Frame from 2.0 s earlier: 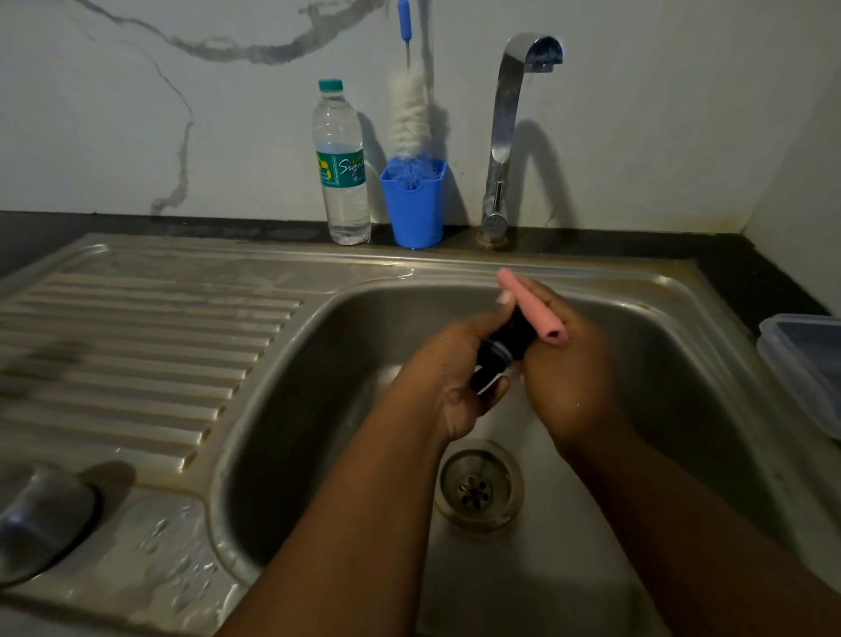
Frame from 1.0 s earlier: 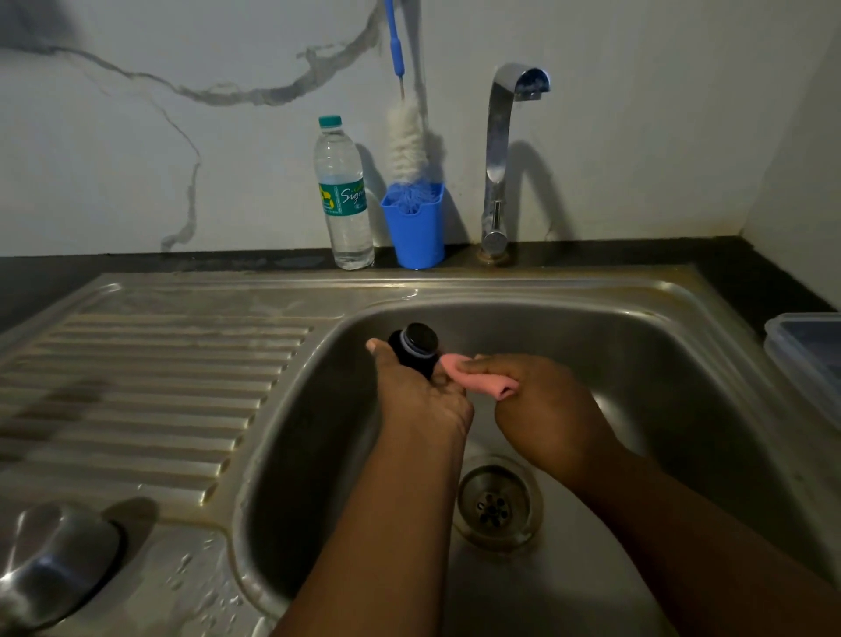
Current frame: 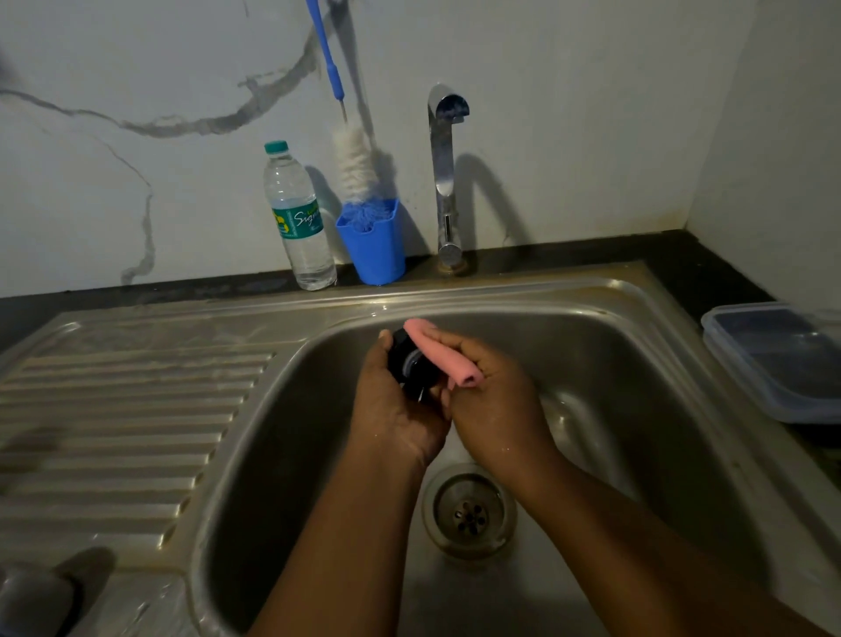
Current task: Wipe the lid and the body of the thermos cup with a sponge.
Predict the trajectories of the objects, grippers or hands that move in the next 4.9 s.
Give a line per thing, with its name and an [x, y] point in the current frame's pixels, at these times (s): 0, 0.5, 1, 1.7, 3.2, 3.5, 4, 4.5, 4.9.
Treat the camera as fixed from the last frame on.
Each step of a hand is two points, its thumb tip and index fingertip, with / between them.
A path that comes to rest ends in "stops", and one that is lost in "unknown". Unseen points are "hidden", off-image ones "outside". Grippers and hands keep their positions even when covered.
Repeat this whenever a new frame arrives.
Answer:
black thermos stopper lid: [413, 364] [438, 365] [432, 355] [430, 360] [31, 523] outside outside outside outside
pink sponge cloth: [443, 353] [478, 327] [494, 359] [490, 395] [324, 384] outside outside outside outside
left hand: [399, 331]/[431, 340] [471, 363]/[420, 311] [469, 364]/[432, 314] [468, 371]/[432, 314] [58, 545]/[23, 495] outside outside outside outside
right hand: [439, 379]/[412, 319] [483, 356]/[463, 287] [498, 372]/[464, 328] [491, 402]/[466, 383] [324, 390]/[281, 307] outside outside outside [16, 538]/outside

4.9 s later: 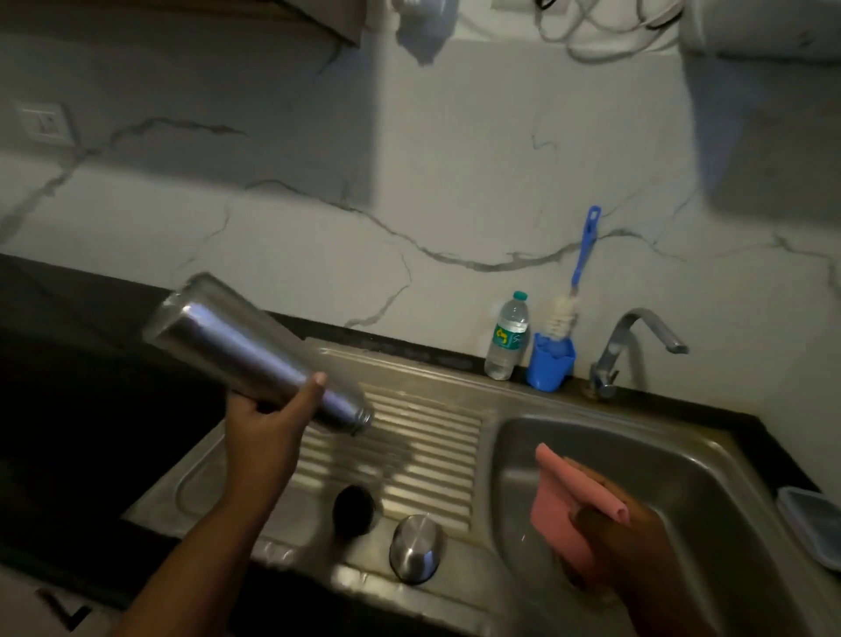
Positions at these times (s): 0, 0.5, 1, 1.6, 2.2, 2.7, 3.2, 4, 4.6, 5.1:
pink sponge cloth: [569, 504] [716, 473] [655, 482] [659, 484] [655, 486] [654, 484] [659, 480] [662, 482] [654, 481] [662, 480]
stainless steel thermos body: [258, 356] [602, 408] [586, 446] [571, 436] [576, 434] [577, 430] [582, 429] [579, 432] [574, 434] [581, 436]
left hand: [328, 378]/[288, 363] [617, 391]/[627, 406] [605, 438]/[610, 440] [577, 410]/[579, 426] [579, 414]/[576, 424] [582, 413]/[574, 418] [601, 413]/[561, 414] [607, 411]/[562, 415] [611, 412]/[555, 418] [591, 412]/[580, 418]
right hand: [577, 514]/[553, 473] [707, 479]/[694, 428] [652, 494]/[643, 452] [653, 496]/[649, 450] [636, 481]/[636, 462] [653, 489]/[638, 462] [648, 485]/[644, 453] [659, 486]/[649, 452] [653, 494]/[645, 450] [656, 486]/[645, 453]

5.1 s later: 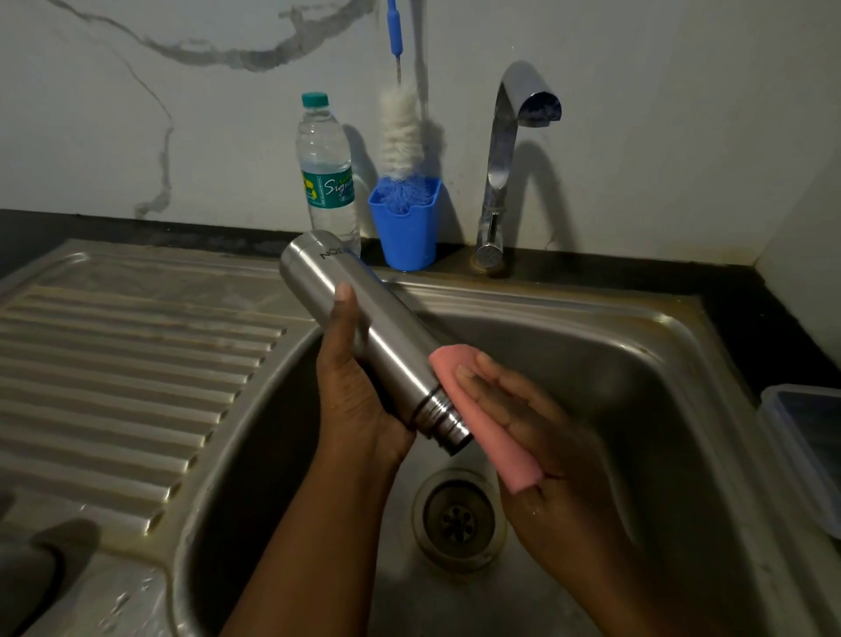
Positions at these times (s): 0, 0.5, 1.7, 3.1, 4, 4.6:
pink sponge cloth: [484, 418] [496, 423] [500, 419] [572, 365] [465, 433] [603, 356]
stainless steel thermos body: [374, 339] [381, 331] [389, 338] [488, 408] [425, 345] [504, 401]
left hand: [367, 290]/[394, 306] [359, 297]/[391, 296] [382, 283]/[409, 310] [535, 371]/[536, 420] [424, 294]/[470, 326] [509, 372]/[534, 407]
right hand: [469, 430]/[456, 362] [496, 426]/[470, 365] [498, 424]/[474, 371] [549, 406]/[574, 314] [455, 456]/[438, 396] [566, 390]/[605, 312]

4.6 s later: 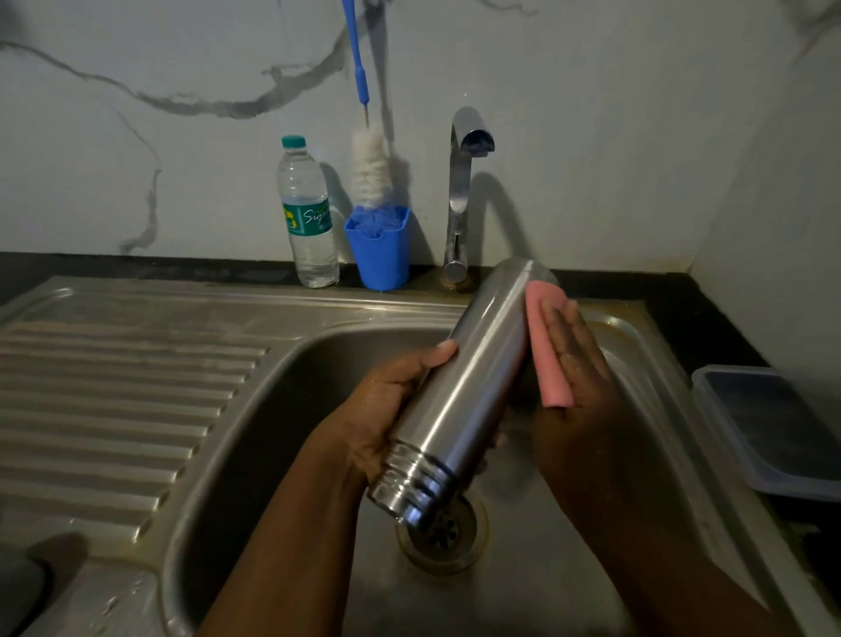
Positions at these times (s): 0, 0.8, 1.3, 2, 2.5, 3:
pink sponge cloth: [549, 344] [456, 391] [499, 367] [458, 385] [468, 384] [509, 356]
stainless steel thermos body: [467, 387] [408, 360] [443, 379] [408, 367] [424, 372] [438, 387]
left hand: [467, 357]/[495, 394] [402, 315]/[433, 342] [455, 337]/[473, 370] [410, 314]/[440, 346] [418, 321]/[450, 355] [442, 310]/[481, 367]
right hand: [521, 377]/[547, 306] [458, 401]/[432, 357] [499, 385]/[487, 325] [451, 394]/[443, 333] [466, 398]/[452, 330] [513, 365]/[490, 313]

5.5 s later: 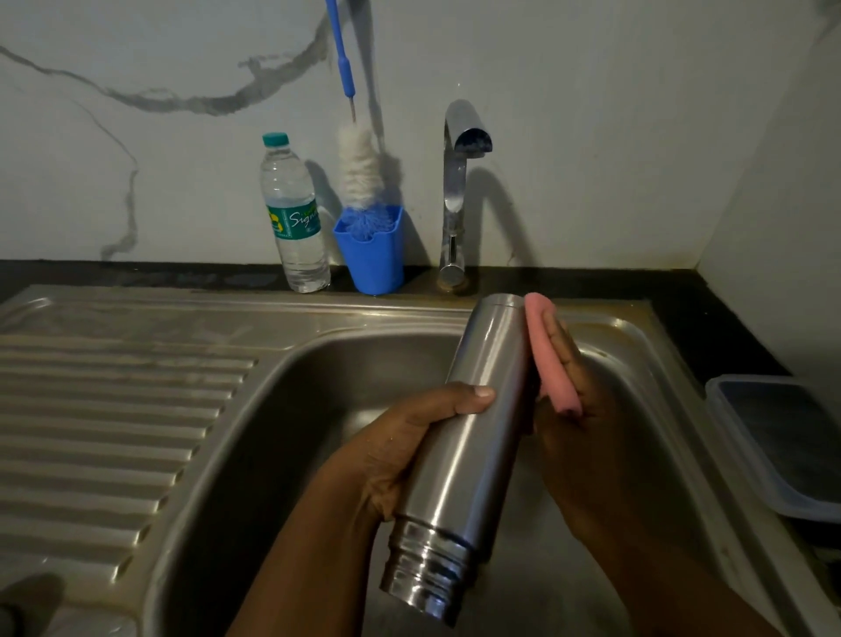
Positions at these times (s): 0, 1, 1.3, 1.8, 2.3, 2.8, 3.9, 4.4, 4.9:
pink sponge cloth: [552, 355] [524, 370] [446, 433] [551, 356] [461, 422] [511, 378] [556, 360] [466, 423] [552, 354]
stainless steel thermos body: [467, 449] [449, 421] [358, 376] [453, 435] [389, 382] [453, 414] [474, 413] [387, 381] [483, 441]
left hand: [497, 414]/[508, 429] [442, 328]/[477, 371] [323, 322]/[368, 344] [466, 381]/[495, 408] [366, 326]/[405, 351] [459, 359]/[497, 416] [472, 351]/[502, 392] [375, 338]/[406, 355] [487, 410]/[506, 429]
right hand: [537, 370]/[527, 314] [509, 371]/[498, 347] [427, 469]/[411, 386] [523, 367]/[542, 301] [445, 434]/[418, 384] [503, 382]/[487, 324] [543, 349]/[535, 313] [456, 434]/[438, 388] [542, 348]/[557, 297]

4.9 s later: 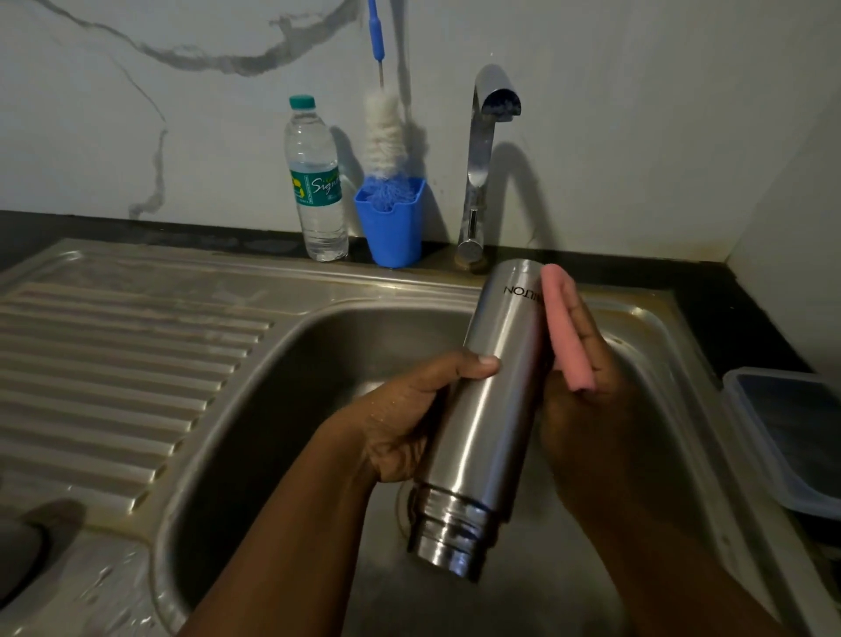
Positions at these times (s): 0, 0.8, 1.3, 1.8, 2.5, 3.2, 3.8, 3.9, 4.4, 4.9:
pink sponge cloth: [566, 328] [502, 394] [581, 333] [533, 345] [557, 335] [522, 345] [520, 344] [536, 343] [536, 342] [542, 346]
stainless steel thermos body: [489, 411] [384, 343] [428, 320] [423, 335] [442, 349] [413, 336] [418, 341] stops
left hand: [495, 379]/[512, 402] [403, 290]/[373, 314] [455, 373]/[400, 282] [447, 379]/[430, 286] [455, 389]/[458, 296] [437, 376]/[417, 287] [439, 384]/[426, 289] [442, 386]/[434, 293] [447, 385]/[437, 293] [439, 381]/[427, 289]
right hand: [556, 322]/[577, 270] [513, 423]/[477, 376] [566, 344]/[609, 297] [514, 365]/[543, 280] [554, 342]/[564, 280] [526, 367]/[524, 291] [521, 361]/[523, 290] [532, 364]/[543, 291] [529, 366]/[540, 290] [531, 359]/[557, 291]

